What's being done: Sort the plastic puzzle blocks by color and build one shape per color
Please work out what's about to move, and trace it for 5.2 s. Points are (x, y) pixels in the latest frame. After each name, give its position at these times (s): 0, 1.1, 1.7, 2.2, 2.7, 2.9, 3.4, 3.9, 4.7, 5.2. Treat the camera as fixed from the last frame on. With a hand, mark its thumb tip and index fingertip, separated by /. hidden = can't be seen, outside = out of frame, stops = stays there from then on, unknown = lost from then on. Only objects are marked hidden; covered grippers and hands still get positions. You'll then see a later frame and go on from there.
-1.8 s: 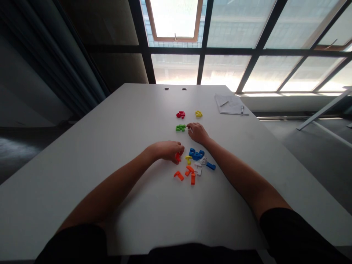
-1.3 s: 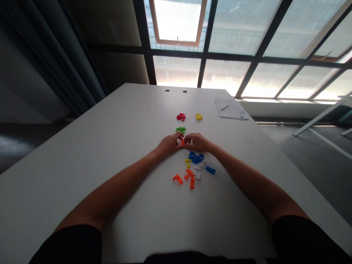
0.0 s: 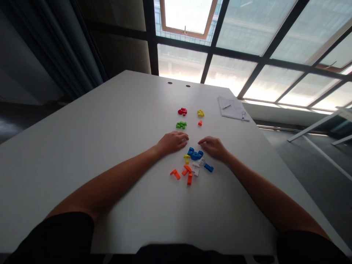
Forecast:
blue puzzle block: (191, 151) (215, 130) (214, 115) (216, 115) (216, 115) (216, 115) (216, 115) hidden hidden hidden
long blue puzzle block: (208, 167) (208, 167) (208, 167) (208, 167) (211, 162) (223, 145) (214, 123) (214, 115) hidden hidden
blue puzzle block: (200, 153) (200, 153) (200, 153) (200, 153) (200, 153) (200, 153) (200, 153) (200, 153) (200, 154) (218, 131)
right hand: (201, 144)/(197, 144) (217, 131)/(214, 131) (209, 121)/(215, 116) (212, 137)/(210, 133) (214, 164)/(212, 162) (225, 148)/(223, 147) (217, 126)/(213, 124) (214, 119)/(214, 113) (206, 153)/(200, 155) (219, 135)/(216, 131)

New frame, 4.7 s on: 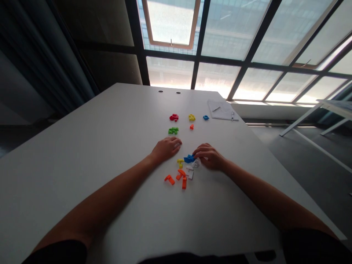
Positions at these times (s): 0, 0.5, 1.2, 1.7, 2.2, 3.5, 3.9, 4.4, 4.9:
blue puzzle block: (193, 157) (209, 133) (202, 119) hidden hidden hidden hidden hidden hidden
blue puzzle block: (188, 159) (188, 159) (188, 159) (188, 159) (188, 159) (209, 123) (205, 121) hidden hidden
right hand: (198, 155)/(193, 158) (211, 136)/(208, 133) (203, 121)/(202, 120) (202, 127)/(200, 123) (195, 155)/(188, 157) (207, 125)/(208, 122) (204, 123)/(204, 120) (204, 125)/(205, 122) (197, 161)/(195, 159)

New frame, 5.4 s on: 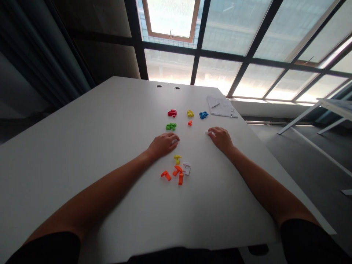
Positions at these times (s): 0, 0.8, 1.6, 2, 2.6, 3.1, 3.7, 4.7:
white puzzle block: (187, 171) (188, 173) (217, 134) (219, 129) (213, 127) stops
right hand: (209, 133)/(207, 132) (187, 169)/(185, 168) (215, 134)/(214, 131) (219, 129)/(219, 127) (214, 128)/(211, 124) (207, 127)/(210, 121) (211, 131)/(208, 125) (210, 131)/(206, 124)

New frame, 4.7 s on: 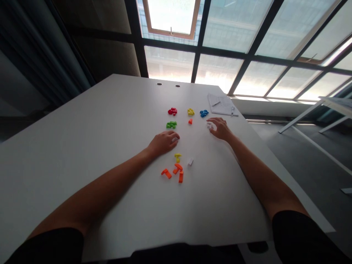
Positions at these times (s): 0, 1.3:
white puzzle block: (191, 162) (209, 128)

